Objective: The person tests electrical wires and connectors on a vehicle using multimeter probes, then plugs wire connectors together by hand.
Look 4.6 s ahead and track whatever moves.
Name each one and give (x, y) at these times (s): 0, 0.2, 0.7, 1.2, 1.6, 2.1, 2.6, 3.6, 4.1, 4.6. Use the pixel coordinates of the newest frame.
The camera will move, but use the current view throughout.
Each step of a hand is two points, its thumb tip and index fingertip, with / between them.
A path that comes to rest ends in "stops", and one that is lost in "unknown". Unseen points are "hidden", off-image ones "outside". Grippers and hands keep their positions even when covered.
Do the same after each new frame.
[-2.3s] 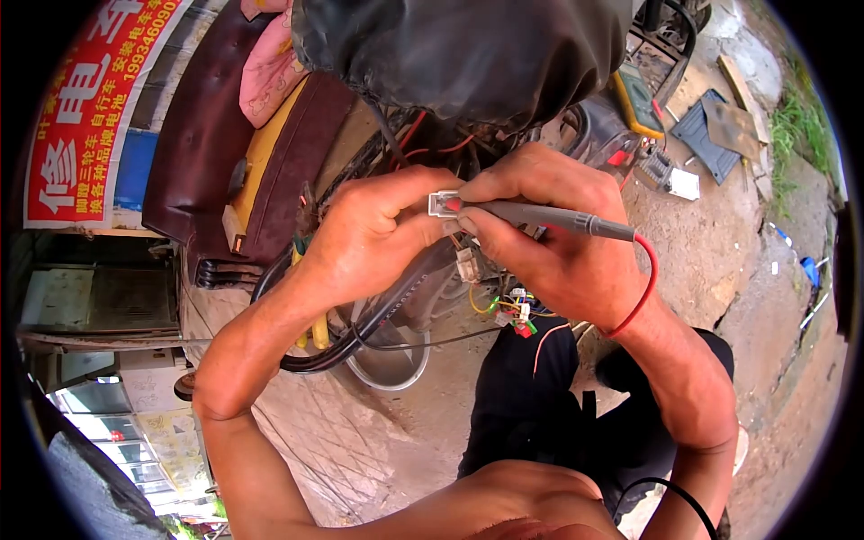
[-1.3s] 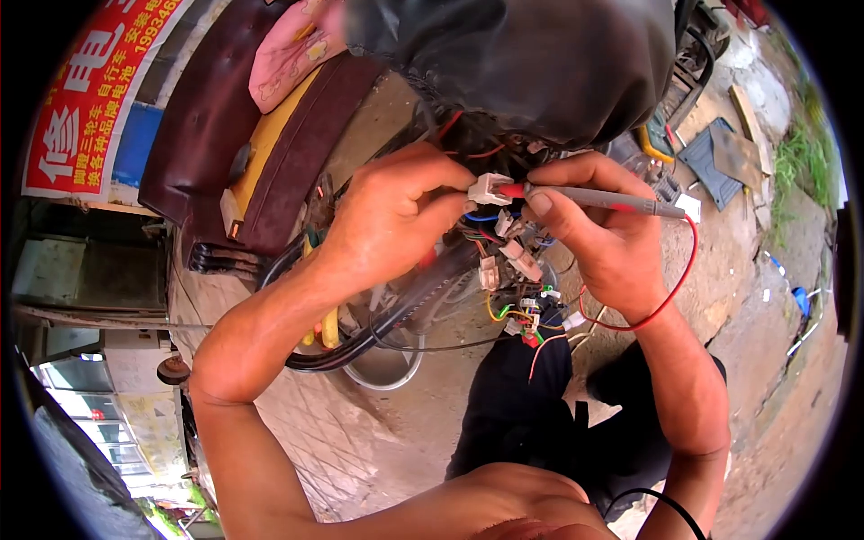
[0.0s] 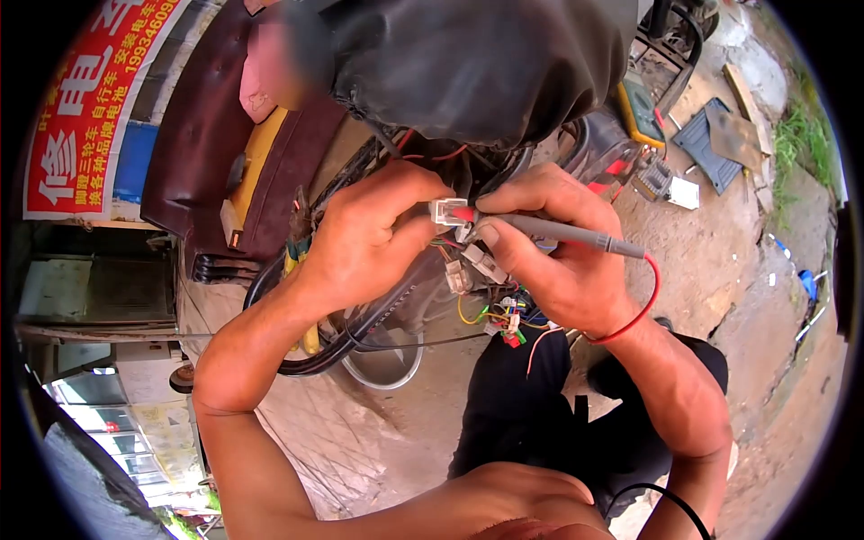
gray multimeter probe with red tip and red lead: (551, 229) (551, 236) (550, 225) (549, 230) (547, 237) (545, 245) (535, 260) (513, 246) (575, 172) (553, 181)
white plastic wire connector: (448, 212) (444, 210) (440, 211) (442, 214) (439, 217) (444, 222) (445, 223) (473, 204) (497, 167) (473, 173)
left hand: (429, 221)/(441, 194) (429, 220)/(439, 194) (439, 221)/(442, 197) (441, 222)/(444, 198) (442, 225)/(443, 203) (442, 229)/(447, 205) (437, 230)/(449, 207) (453, 218)/(467, 189) (447, 205)/(454, 178) (437, 193)/(434, 180)
right hand: (491, 231)/(491, 210) (493, 229)/(490, 212) (495, 225)/(488, 207) (490, 230)/(485, 214) (482, 232)/(483, 217) (483, 242)/(484, 224) (479, 249)/(480, 232) (499, 220)/(497, 180) (514, 162)/(508, 164) (491, 166)/(486, 161)

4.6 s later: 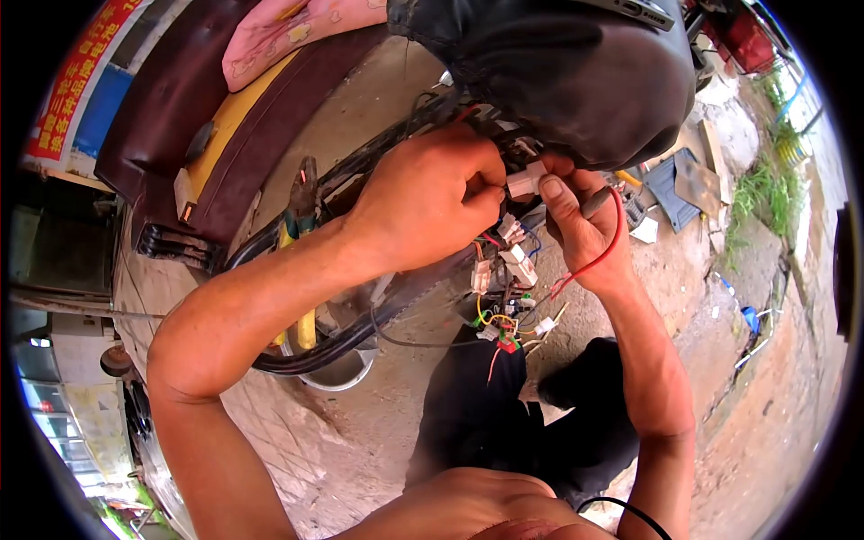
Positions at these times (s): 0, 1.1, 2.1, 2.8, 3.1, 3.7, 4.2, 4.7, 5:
gray multimeter probe with red tip and red lead: (594, 202) (596, 199) (597, 181) (594, 176) (587, 188) (565, 195) (564, 201) (535, 217) (540, 206)
white plastic wire connector: (525, 181) (543, 178) (545, 167) (544, 165) (540, 172) (528, 182) (539, 183) (539, 192) (544, 187)
gray multimeter probe with black lead: (381, 286) (389, 260) (392, 266) (393, 273) (392, 272) (391, 264) (399, 282) (413, 283) (416, 285)
left hand: (488, 192)/(488, 179) (460, 156)/(460, 146) (493, 184)/(497, 171) (492, 170)/(493, 158) (501, 186)/(500, 180) (494, 195)/(489, 184) (511, 189)/(508, 178) (506, 197)/(508, 190) (500, 189)/(508, 178)
right hand: (545, 178)/(531, 172) (542, 184)/(531, 172) (547, 167)/(537, 164) (546, 162)/(533, 168) (538, 172)/(533, 179) (526, 190)/(528, 181) (541, 197)/(540, 172) (542, 220)/(552, 190) (547, 216)/(556, 189)

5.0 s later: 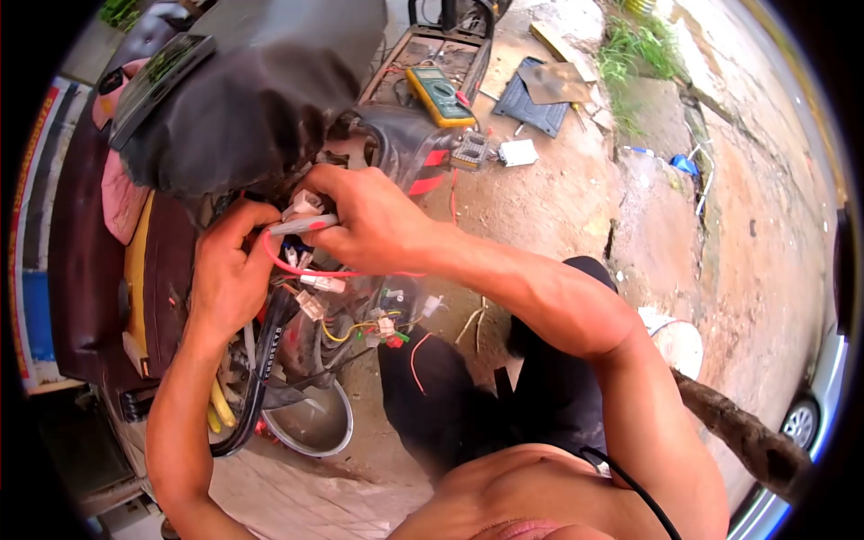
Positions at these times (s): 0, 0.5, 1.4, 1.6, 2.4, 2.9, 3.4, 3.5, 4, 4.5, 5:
gray multimeter probe with red tip and red lead: (305, 224) (307, 229) (295, 222) (302, 213) (378, 174) (381, 176) (378, 184) (375, 187) (371, 191) (373, 180) (375, 181)
white plastic wire connector: (302, 207) (306, 214) hidden hidden hidden (280, 230) stops
gray multimeter probe with black lead: (250, 343) hidden hidden hidden hidden (272, 315) (273, 323) (273, 324) (271, 318) (279, 319) (279, 318)
left hand: (269, 234)/(272, 220) (270, 233)/(279, 218) (262, 244)/(256, 234) (264, 247)/(251, 244) (244, 257)/(253, 252) (258, 235)/(261, 220) (258, 231)/(263, 227) (259, 232)/(264, 226) (260, 229)/(266, 226) (261, 239)/(267, 230) (264, 239)/(267, 224)
right hand: (313, 229)/(313, 200) (314, 238)/(326, 215) (322, 216)/(309, 193) (322, 207)/(311, 188) (324, 186)/(318, 190) (333, 189)/(327, 173) (325, 197)/(321, 174) (321, 200)/(319, 174) (315, 204)/(315, 178) (322, 194)/(320, 176) (325, 195)/(324, 173)

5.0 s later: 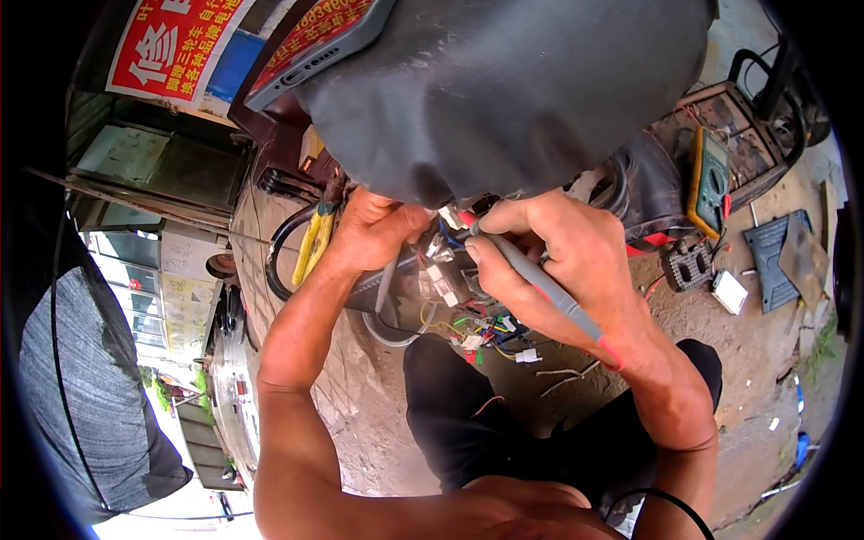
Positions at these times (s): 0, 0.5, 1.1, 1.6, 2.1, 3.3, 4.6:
gray multimeter probe with red tip and red lead: (537, 278) (532, 284) (532, 283) (527, 283) (540, 259) (488, 247) (502, 248)
left hand: (430, 208)/(441, 199) (426, 209)/(439, 197) (435, 221)/(446, 195) (439, 225)/(451, 199) (431, 209)/(449, 201) (431, 210)/(437, 201) (439, 209)/(440, 201)
right hand: (483, 248)/(499, 226) (483, 245)/(502, 230) (480, 247)/(491, 230) (478, 248)/(485, 228) (487, 234)/(494, 212) (458, 215)/(488, 217) (467, 215)/(488, 211)

